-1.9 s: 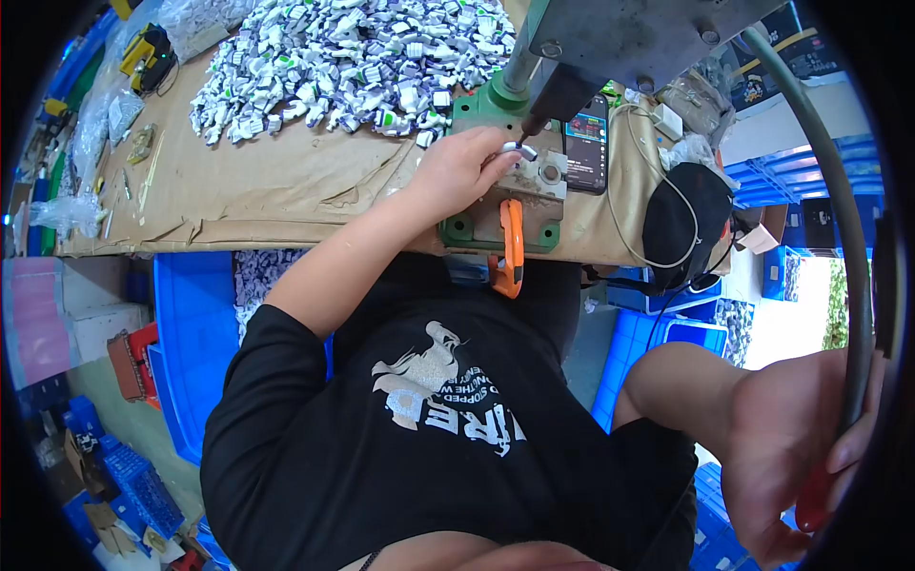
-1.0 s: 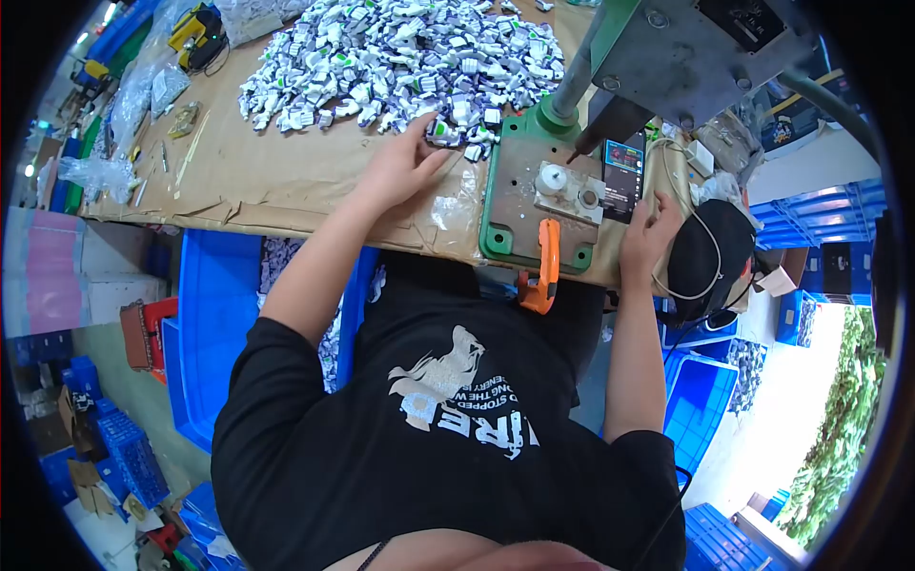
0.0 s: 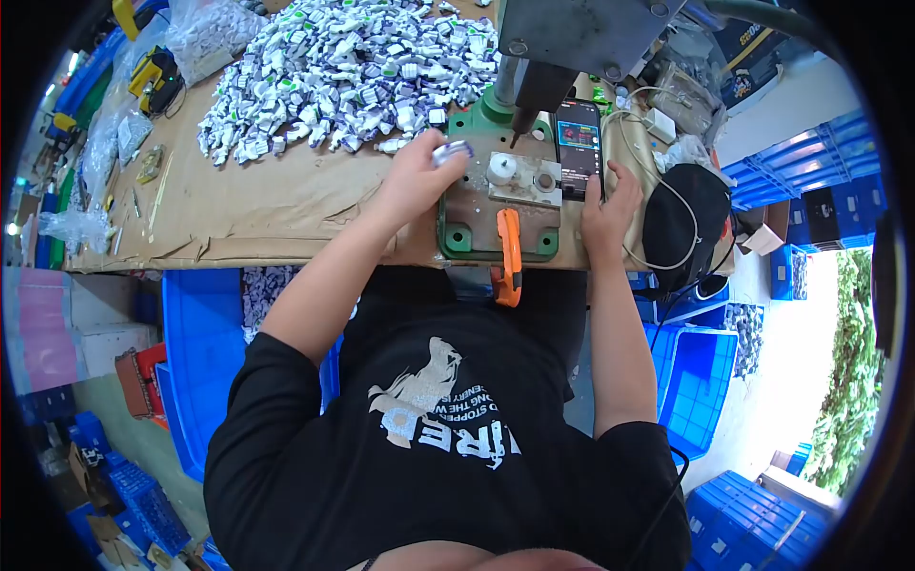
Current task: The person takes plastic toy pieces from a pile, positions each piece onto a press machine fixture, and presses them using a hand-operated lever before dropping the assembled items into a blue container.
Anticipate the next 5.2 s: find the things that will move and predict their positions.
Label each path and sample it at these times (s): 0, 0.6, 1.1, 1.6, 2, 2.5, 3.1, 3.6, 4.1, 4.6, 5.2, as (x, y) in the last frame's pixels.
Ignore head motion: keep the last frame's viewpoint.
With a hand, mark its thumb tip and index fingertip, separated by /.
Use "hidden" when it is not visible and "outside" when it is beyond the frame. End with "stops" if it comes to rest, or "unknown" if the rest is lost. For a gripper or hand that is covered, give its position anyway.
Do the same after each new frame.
metal press lever with red grip: (772, 17) (772, 17) (815, 109) (845, 172) hidden hidden hidden hidden hidden (833, 163) (778, 27)
white and purple toy piece: (452, 151) (511, 154) (511, 158) (510, 158) (406, 199) hidden hidden hidden hidden hidden hidden
white and purple toy piece: hidden hidden hidden hidden hidden (400, 140) (389, 158) (492, 144) (513, 157) (511, 159) (410, 179)
left hand: (456, 151)/(450, 150) (507, 159)/(501, 157) (509, 162)/(493, 159) (510, 168)/(499, 163) (406, 200)/(401, 196) (397, 143)/(391, 129) (392, 161)/(385, 151) (503, 148)/(497, 153) (511, 163)/(498, 160) (509, 171)/(497, 161) (415, 183)/(407, 183)
right hand: (591, 179)/(611, 164) (674, 138)/(687, 123) unknown

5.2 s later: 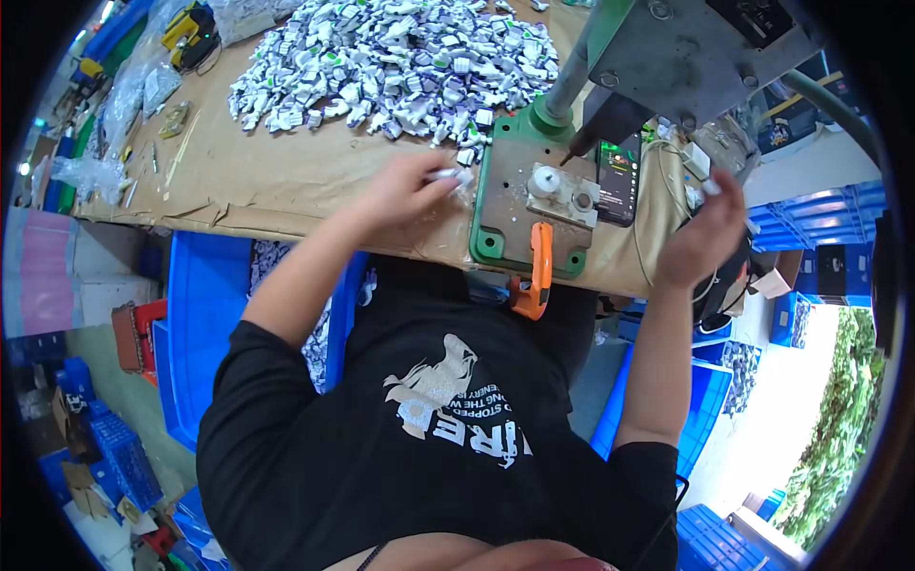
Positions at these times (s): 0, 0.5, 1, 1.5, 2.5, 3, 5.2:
metal press lever with red grip: (838, 110) (838, 110) (838, 110) (838, 110) (852, 219) (832, 110) (842, 197)
white and purple toy piece: hidden (436, 120) (503, 165) (562, 167) (558, 174) (363, 228) hidden
left hand: (456, 182)/(447, 180) (444, 125)/(425, 117) (512, 169)/(506, 160) (561, 173)/(549, 172) (559, 182)/(547, 178) (402, 197)/(388, 207) (553, 180)/(541, 168)
right hand: (720, 195)/(719, 172) (647, 212)/(642, 206) (645, 211)/(640, 206) unknown

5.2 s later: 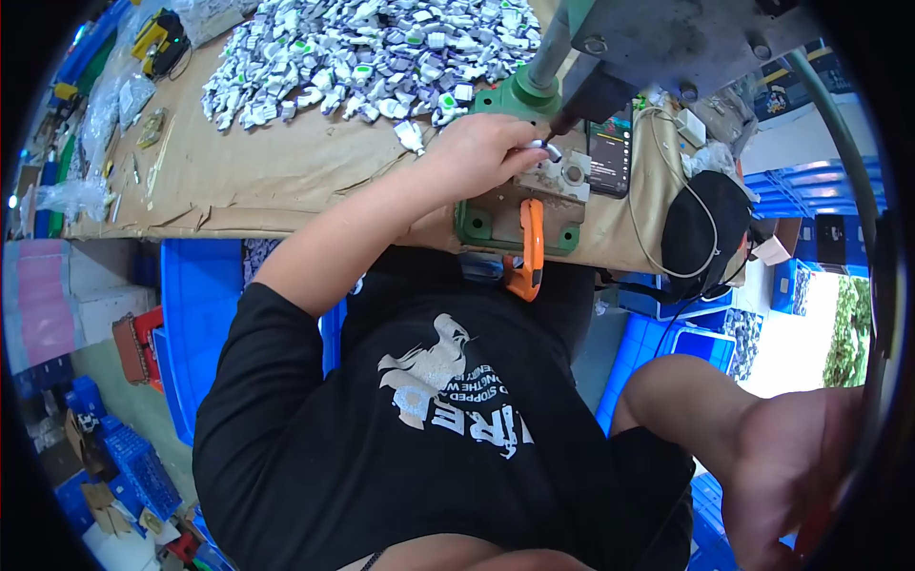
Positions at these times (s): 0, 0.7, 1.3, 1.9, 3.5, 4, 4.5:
metal press lever with red grip: (861, 186) hidden hidden hidden (850, 135) (859, 189) hidden
white and purple toy piece: (545, 148) (306, 243) hidden hidden hidden hidden hidden
white and purple toy piece: hidden hidden hidden hidden (546, 147) (545, 149) (415, 211)
left hand: (539, 154)/(526, 142) (326, 203)/(316, 210) (443, 151)/(428, 125) (432, 160)/(413, 159) (545, 155)/(525, 151) (541, 156)/(525, 149) (403, 219)/(409, 200)

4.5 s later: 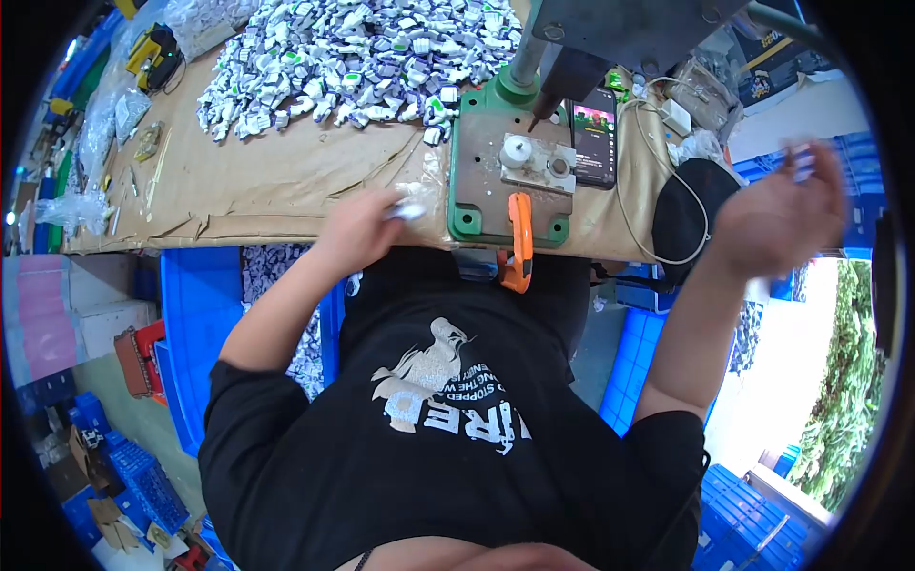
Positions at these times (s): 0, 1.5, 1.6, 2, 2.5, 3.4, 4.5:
metal press lever with red grip: (789, 26) hidden hidden hidden (814, 65) hidden hidden
white and purple toy piece: hidden (513, 133) (516, 132) (518, 133) (532, 142) (419, 165) hidden
left hand: (395, 219)/(400, 200) (522, 136)/(511, 137) (523, 137)/(515, 139) (518, 135)/(511, 137) (527, 148)/(513, 142) (419, 170)/(416, 165) (380, 137)/(376, 120)

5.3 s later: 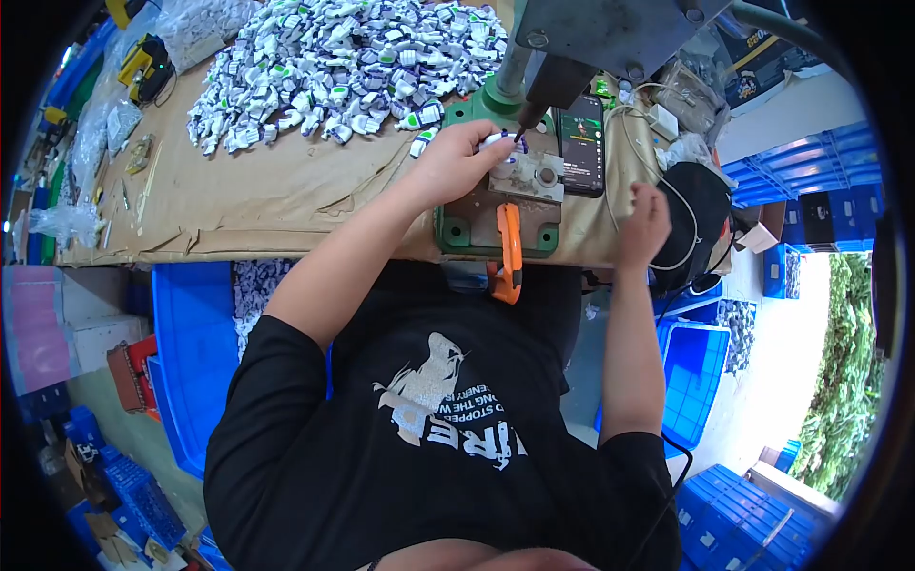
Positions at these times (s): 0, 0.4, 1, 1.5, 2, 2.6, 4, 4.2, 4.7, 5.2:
metal press lever with red grip: (789, 31) hidden (838, 168) (798, 35) (798, 35) (798, 35) (845, 167) (855, 150) (799, 43) (799, 43)
white and purple toy piece: (503, 140) (517, 150) (516, 151) (392, 206) hidden hidden hidden hidden hidden hidden
white and purple toy piece: (422, 143) (422, 143) (422, 143) (422, 143) (421, 142) (468, 159) (512, 152) (511, 152) hidden hidden
left hand: (510, 144)/(501, 151) (515, 155)/(492, 154) (512, 158)/(496, 156) (391, 213)/(388, 206) (423, 154)/(407, 142) (475, 132)/(479, 148) (514, 163)/(492, 158) (512, 162)/(496, 155) (343, 219)/(341, 224) (414, 144)/(403, 130)

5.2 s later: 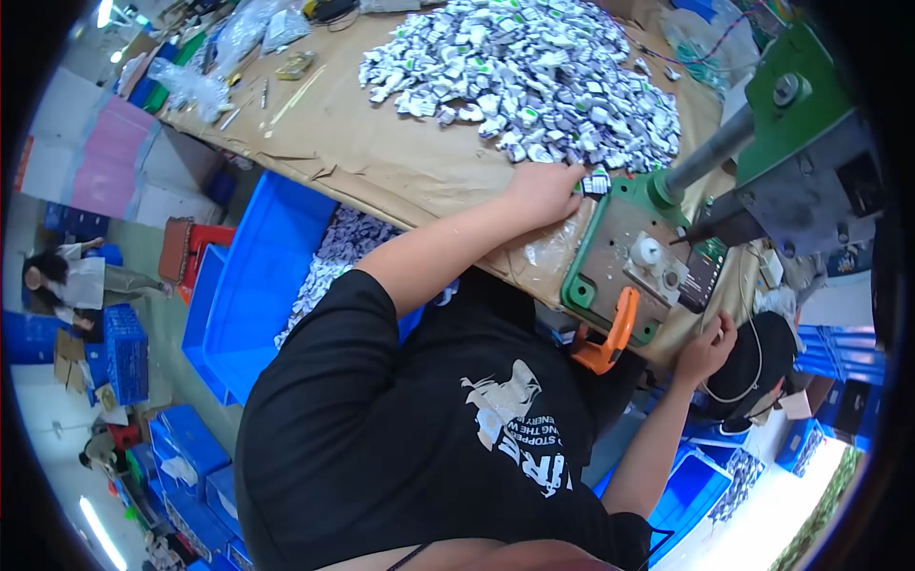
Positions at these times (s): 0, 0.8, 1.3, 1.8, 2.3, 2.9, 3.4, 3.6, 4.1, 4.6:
white and purple toy piece: (593, 184) (661, 240) (667, 252) (664, 254) (586, 238) hidden hidden hidden hidden hidden
left hand: (578, 196)/(572, 179) (660, 244)/(651, 244) (660, 254)/(646, 244) (659, 264)/(652, 245) (577, 247)/(576, 232) (516, 151)/(496, 159) (498, 150)/(492, 153) (496, 146)/(491, 148) (507, 160)/(498, 157) (517, 195)/(520, 179)
right hand: (717, 319)/(723, 312) (810, 333)/(810, 317) unknown

